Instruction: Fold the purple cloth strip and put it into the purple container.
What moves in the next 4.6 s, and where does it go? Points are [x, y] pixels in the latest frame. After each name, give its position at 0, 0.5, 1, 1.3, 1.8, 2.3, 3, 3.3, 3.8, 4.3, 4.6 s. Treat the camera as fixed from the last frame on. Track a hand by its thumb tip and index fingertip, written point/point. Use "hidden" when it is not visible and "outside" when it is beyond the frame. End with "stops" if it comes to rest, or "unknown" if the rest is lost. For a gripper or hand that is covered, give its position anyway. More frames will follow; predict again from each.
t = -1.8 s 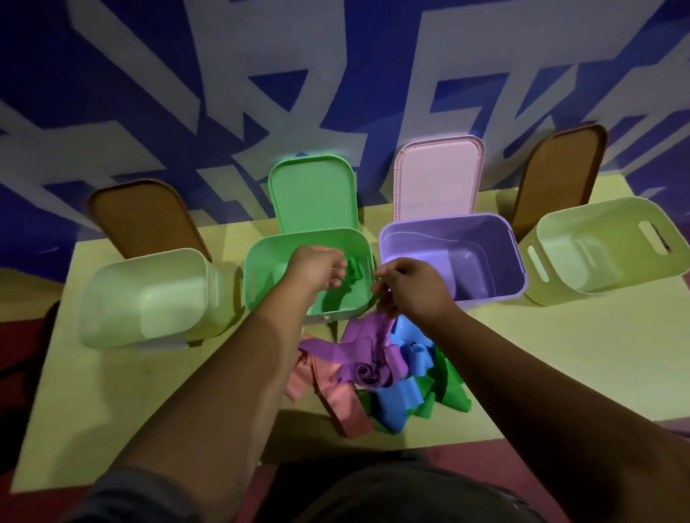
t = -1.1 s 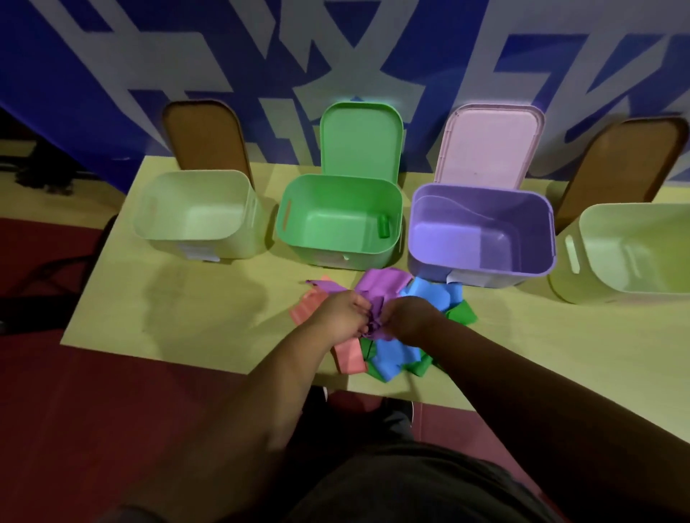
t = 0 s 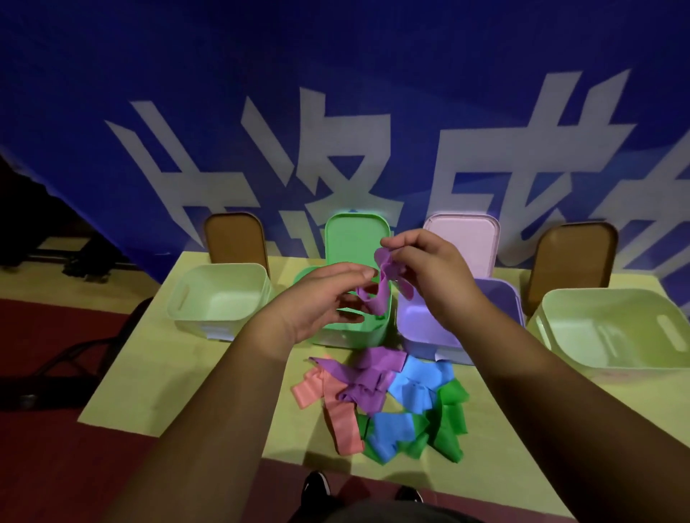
purple cloth strip: [385, 278] [398, 274] [387, 268] [374, 284] [348, 272] [366, 279] [369, 278] [368, 272] [369, 303] [347, 329] [353, 321]
left hand: [371, 276]/[376, 277] [389, 283]/[391, 266] [360, 281]/[360, 267] [348, 257]/[351, 254] [349, 236]/[358, 241] [350, 246]/[354, 235] [355, 250]/[340, 254] [350, 246]/[338, 242] [352, 266]/[347, 265] [349, 292]/[305, 321] [352, 291]/[346, 313]
right hand: [397, 259]/[388, 250] [404, 257]/[397, 235] [418, 254]/[405, 239] [410, 275]/[394, 258] [361, 257]/[357, 252] [366, 249]/[358, 243] [378, 251]/[370, 257] [395, 241]/[383, 239] [411, 245]/[408, 252] [405, 290]/[417, 309] [390, 273]/[386, 287]

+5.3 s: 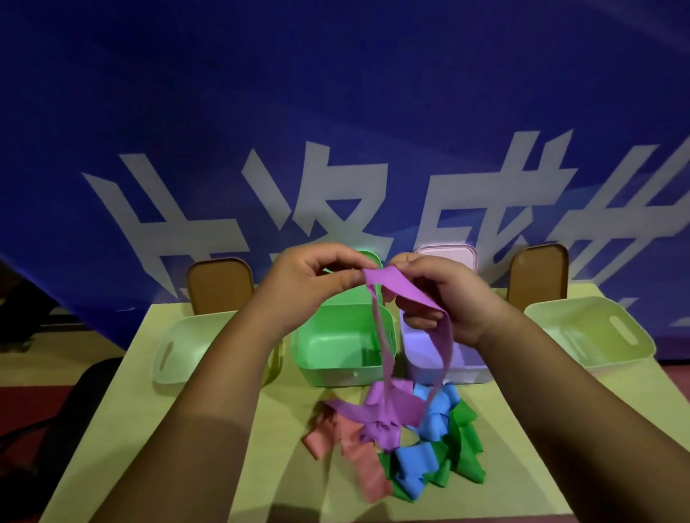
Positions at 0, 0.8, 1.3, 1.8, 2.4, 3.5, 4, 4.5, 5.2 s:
purple cloth strip: [404, 329] [324, 275] [309, 251] [353, 257] [409, 227] [404, 231] [405, 227] [410, 237] [405, 252]
left hand: [358, 277]/[369, 264] [321, 205]/[328, 195] [297, 193]/[300, 185] [337, 172]/[340, 169] [389, 157]/[394, 153] [380, 155]/[385, 153] [387, 151]/[393, 150] [399, 153]/[405, 163] [392, 159]/[399, 168]
right hand: [396, 273]/[392, 284] [338, 223]/[328, 214] [324, 203]/[310, 205] [366, 186]/[352, 186] [421, 155]/[412, 160] [413, 153]/[405, 160] [418, 152]/[409, 160] [415, 161]/[415, 179] [411, 157]/[402, 189]

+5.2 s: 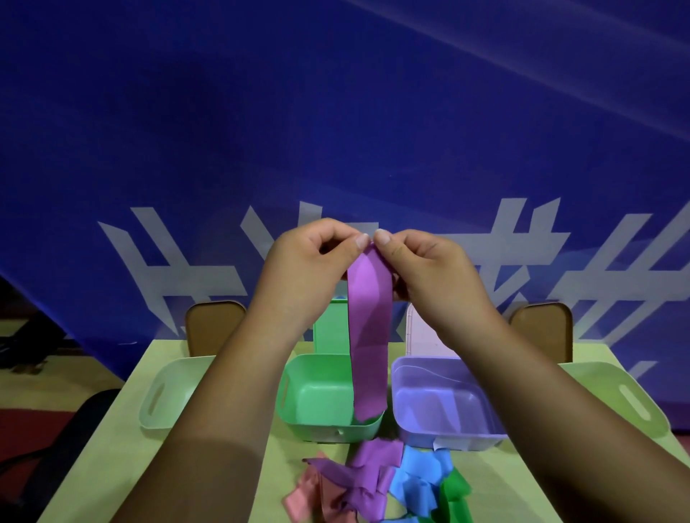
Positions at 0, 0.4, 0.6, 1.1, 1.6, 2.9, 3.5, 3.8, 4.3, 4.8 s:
purple cloth strip: [370, 326] [363, 311] [366, 323] [359, 305] [374, 327] [353, 313] [359, 321] [369, 321] [359, 335] [358, 335]
left hand: [359, 236]/[367, 244] [353, 244]/[361, 244] [352, 247]/[360, 244] [350, 258]/[354, 246] [357, 264]/[355, 241] [347, 263]/[345, 252] [354, 272]/[352, 256] [354, 277]/[354, 259] [349, 279]/[351, 260] [349, 280]/[347, 258]
right hand: [378, 235]/[371, 263] [375, 240]/[367, 261] [376, 241]/[366, 257] [373, 253]/[361, 249] [373, 250]/[368, 253] [367, 262]/[361, 247] [370, 267]/[364, 257] [375, 263]/[367, 266] [367, 276]/[366, 271] [370, 268]/[365, 272]

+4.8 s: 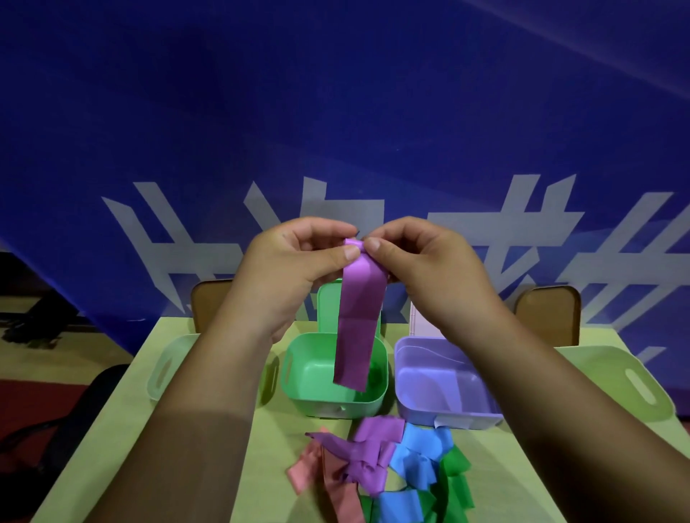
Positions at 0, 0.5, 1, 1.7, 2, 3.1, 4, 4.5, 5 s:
purple cloth strip: [360, 310] [365, 288] [351, 300] [362, 304] [373, 296] [358, 307] [370, 297] [368, 308] [380, 302]
left hand: [352, 254]/[350, 232] [349, 252]/[348, 237] [338, 245]/[339, 227] [347, 252]/[343, 229] [354, 260]/[347, 231] [343, 256]/[345, 233] [350, 258]/[352, 235] [351, 265]/[349, 228] [359, 260]/[357, 243]
right hand: [374, 242]/[368, 246] [369, 246]/[365, 236] [368, 238]/[361, 235] [373, 247]/[367, 237] [376, 246]/[371, 235] [376, 249]/[370, 235] [376, 253]/[374, 244] [380, 254]/[371, 248] [383, 259]/[378, 244]

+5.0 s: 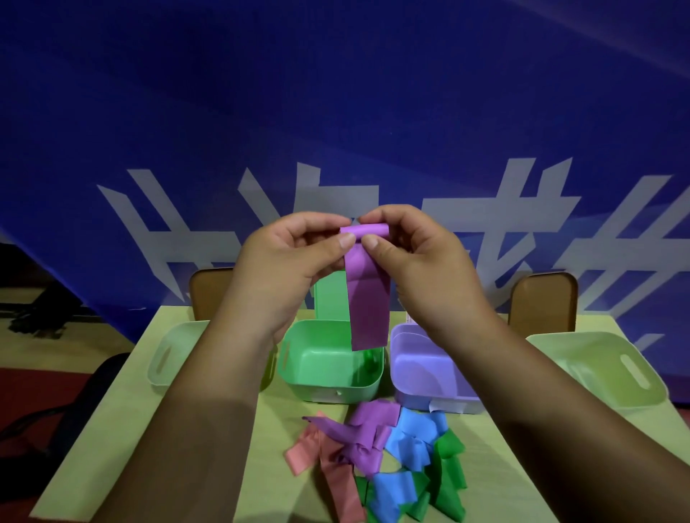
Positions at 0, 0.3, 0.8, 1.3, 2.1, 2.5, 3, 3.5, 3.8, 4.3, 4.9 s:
purple cloth strip: [368, 284] [365, 279] [368, 275] [371, 263] [379, 266] [391, 261] [416, 276] [419, 297] [391, 282] [341, 268] [319, 253]
left hand: [347, 242]/[345, 225] [349, 243]/[345, 218] [355, 237]/[354, 220] [353, 233]/[350, 209] [369, 231]/[367, 204] [384, 232]/[384, 205] [402, 248]/[400, 226] [401, 274]/[401, 245] [374, 258]/[367, 239] [324, 238]/[326, 224] [301, 231]/[303, 213]
right hand: [371, 241]/[365, 226] [375, 235]/[371, 219] [378, 237]/[374, 215] [380, 225]/[376, 208] [400, 223]/[396, 211] [404, 230]/[405, 215] [422, 241]/[420, 233] [424, 257]/[415, 258] [396, 249]/[396, 238] [351, 241]/[351, 226] [326, 229]/[325, 215]

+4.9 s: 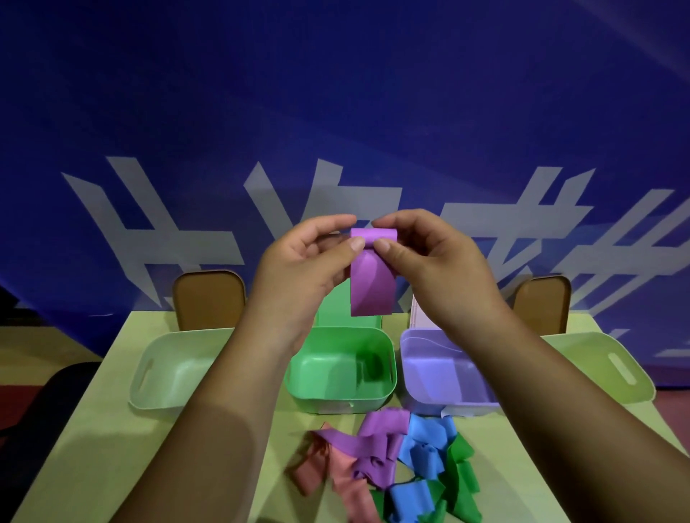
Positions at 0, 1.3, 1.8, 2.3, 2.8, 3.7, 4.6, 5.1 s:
purple cloth strip: [373, 269] [355, 277] [365, 269] [384, 258] [372, 254] [387, 278] [472, 356] [467, 368]
left hand: [353, 244]/[353, 223] [341, 266]/[338, 236] [351, 263]/[350, 239] [372, 262]/[367, 245] [366, 263]/[364, 236] [383, 284]/[380, 267] [473, 356]/[467, 353] [466, 367]/[460, 372]
right hand: [382, 242]/[380, 226] [371, 248]/[362, 237] [381, 254]/[373, 232] [395, 264]/[392, 239] [380, 274]/[373, 254] [374, 298]/[395, 281] [512, 356]/[508, 363] [513, 354]/[506, 357]

